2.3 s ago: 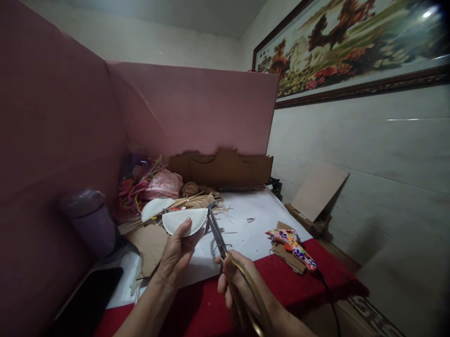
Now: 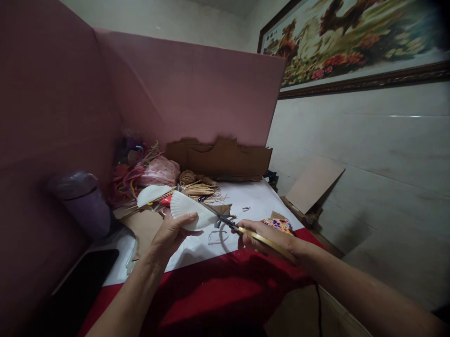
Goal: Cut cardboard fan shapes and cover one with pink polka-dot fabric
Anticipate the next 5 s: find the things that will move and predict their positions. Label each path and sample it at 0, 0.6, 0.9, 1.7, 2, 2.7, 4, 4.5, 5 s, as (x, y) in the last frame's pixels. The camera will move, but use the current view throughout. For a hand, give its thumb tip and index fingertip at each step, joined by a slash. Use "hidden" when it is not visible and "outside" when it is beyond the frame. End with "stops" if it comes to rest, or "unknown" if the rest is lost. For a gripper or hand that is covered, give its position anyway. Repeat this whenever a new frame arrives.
gold-handled scissors: (243, 231) (239, 229) (239, 229) (239, 232) (237, 232) (233, 234) (233, 237) (232, 239) (231, 243)
white paper plate half: (191, 211) (190, 209) (190, 209) (191, 209) (191, 210) (194, 215) (198, 219) stops
fan-shaped cardboard with blue patch: (219, 212) (217, 206) (217, 206) (219, 211) (219, 212) (221, 219) (225, 221) (225, 223) hidden
left hand: (198, 215)/(194, 203) (196, 214)/(192, 203) (197, 214)/(192, 203) (197, 215)/(192, 202) (197, 215)/(193, 202) (200, 219)/(200, 207) (202, 222)/(204, 211) (203, 223)/(205, 209) (202, 224)/(206, 213)
right hand: (238, 236)/(240, 241) (234, 235)/(236, 243) (233, 235)/(238, 243) (235, 244)/(241, 245) (234, 249)/(237, 244) (233, 244)/(239, 250) (228, 250)/(228, 248) (231, 252)/(224, 246) (221, 257)/(226, 251)

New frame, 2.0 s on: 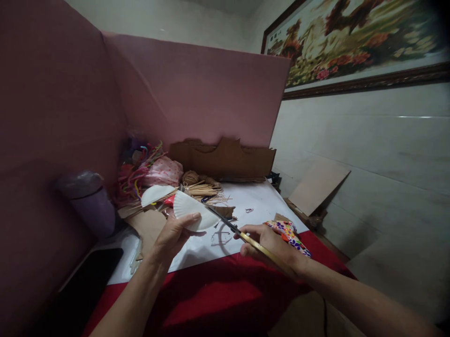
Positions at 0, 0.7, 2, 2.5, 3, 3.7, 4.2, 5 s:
gold-handled scissors: (240, 234) (237, 236) (237, 238) (236, 241) (235, 244) (237, 238) (232, 242) (231, 241)
white paper plate half: (195, 211) (198, 216) (201, 220) (202, 220) (202, 221) (203, 227) stops
fan-shaped cardboard with blue patch: (222, 213) (224, 220) (228, 223) (229, 224) hidden hidden hidden hidden
left hand: (200, 216)/(196, 203) (204, 219)/(204, 208) (206, 223)/(207, 212) (207, 223)/(209, 209) (206, 225)/(210, 213) (208, 232)/(214, 215) stops
right hand: (238, 251)/(241, 246) (237, 246)/(243, 252) (232, 252)/(232, 249) (236, 253)/(228, 247) (225, 259)/(230, 253) (240, 240)/(228, 243) (235, 252)/(230, 253) (230, 252)/(227, 253)

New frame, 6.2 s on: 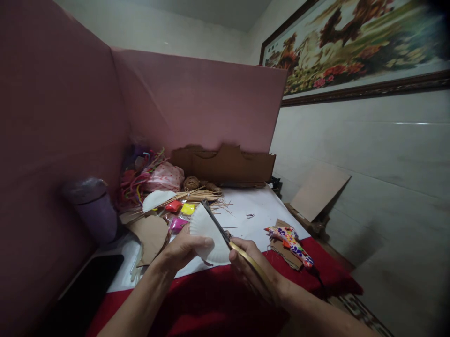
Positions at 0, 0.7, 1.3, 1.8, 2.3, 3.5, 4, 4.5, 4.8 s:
gold-handled scissors: (232, 245) (233, 242) (232, 232) (236, 213) (227, 207) (237, 210) (232, 213) stops
white paper plate half: (209, 236) (211, 242) (209, 240) (198, 220) (198, 216) (206, 222) (207, 225) stops
left hand: (212, 242)/(219, 224) (214, 249)/(223, 235) (211, 244)/(219, 226) (204, 220)/(202, 208) (205, 218)/(204, 211) (209, 220)/(206, 208) (201, 216)/(203, 214) (198, 214)/(199, 217) (196, 212)/(198, 211)
right hand: (231, 250)/(228, 257) (233, 240)/(231, 256) (230, 229)/(225, 240) (224, 226)/(227, 209) (217, 222)/(218, 206) (224, 222)/(227, 206) (222, 223)/(225, 210) (220, 228)/(220, 215) (220, 226)/(223, 213)

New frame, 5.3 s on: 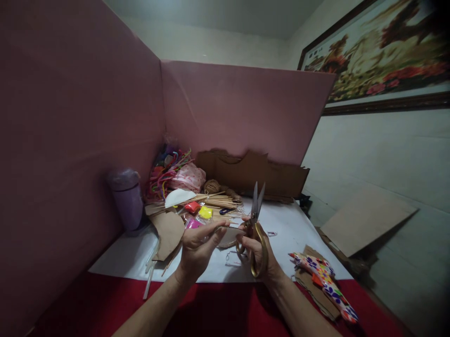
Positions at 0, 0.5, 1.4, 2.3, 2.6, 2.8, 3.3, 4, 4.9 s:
gold-handled scissors: (253, 225) (254, 226) (262, 223) (266, 221) (256, 221) (261, 223) (261, 224) hidden (262, 229)
white paper plate half: (229, 226) (224, 235) (233, 233) (225, 221) (210, 212) (208, 210) (212, 213) (253, 214) (231, 219)
fan-shaped cardboard with blue patch: hidden hidden hidden hidden (210, 225) (213, 221) (217, 227) (224, 227) (227, 237)
left hand: (224, 231)/(227, 222) (214, 218)/(216, 214) (209, 216)/(212, 213) (220, 223)/(218, 218) (205, 216)/(202, 212) (204, 214)/(201, 215) (210, 214)/(205, 216) (221, 225)/(222, 218) (221, 227)/(222, 226)
right hand: (240, 235)/(245, 220) (242, 237)/(245, 221) (248, 229)/(251, 218) (255, 219)/(257, 216) (251, 226)/(258, 218) (261, 232)/(263, 222) (266, 228)/(263, 228) (262, 219)/(265, 219) (238, 233)/(240, 237)

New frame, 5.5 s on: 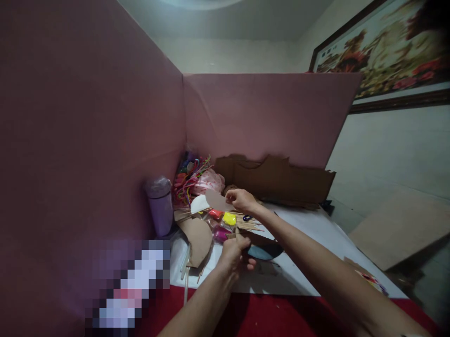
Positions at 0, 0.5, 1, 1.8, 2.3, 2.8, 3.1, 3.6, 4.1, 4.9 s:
white paper plate half: (217, 200) (200, 190) (242, 182) (277, 202) (301, 215) stops
white paper plate half: (200, 203) (200, 203) (242, 185) (278, 204) (301, 216) stops
fan-shaped cardboard with blue patch: (259, 245) (249, 248) (253, 238) (245, 229) (229, 227) (226, 223) (221, 212) (248, 236) (246, 234) (249, 225)
rough brown cardboard piece: (198, 239) (198, 239) (198, 239) (198, 239) (198, 239) (235, 221) (258, 209) (253, 218) (252, 234) (254, 223)
left hand: (251, 237)/(251, 242) (255, 239)/(253, 244) (249, 231)/(246, 235) (232, 219)/(235, 223) (204, 213)/(213, 213) (201, 211)/(212, 211) (208, 207)/(211, 211) (246, 225)/(238, 226) unknown
right hand: (229, 201)/(226, 201) (207, 200)/(200, 196) (255, 185)/(251, 183) (273, 213)/(269, 214) unknown

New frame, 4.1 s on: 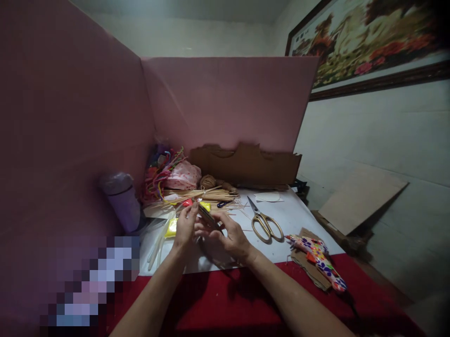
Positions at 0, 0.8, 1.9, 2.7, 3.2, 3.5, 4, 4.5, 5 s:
fan-shaped cardboard with blue patch: (207, 221) (212, 212) (211, 207) (213, 206) (212, 201) (201, 212) (198, 212) (197, 212) (188, 207)
rough brown cardboard piece: (213, 220) (216, 210) (222, 215) (225, 215) (229, 218) (219, 227) (218, 226) (217, 223) (212, 219)
right hand: (208, 233)/(207, 217) (223, 216)/(227, 195) (229, 208)/(230, 211) (231, 205)/(231, 209) (232, 204)/(232, 211) (223, 211)/(223, 217) (219, 215)/(218, 218) (218, 217)/(221, 219) (256, 216)/(254, 216)

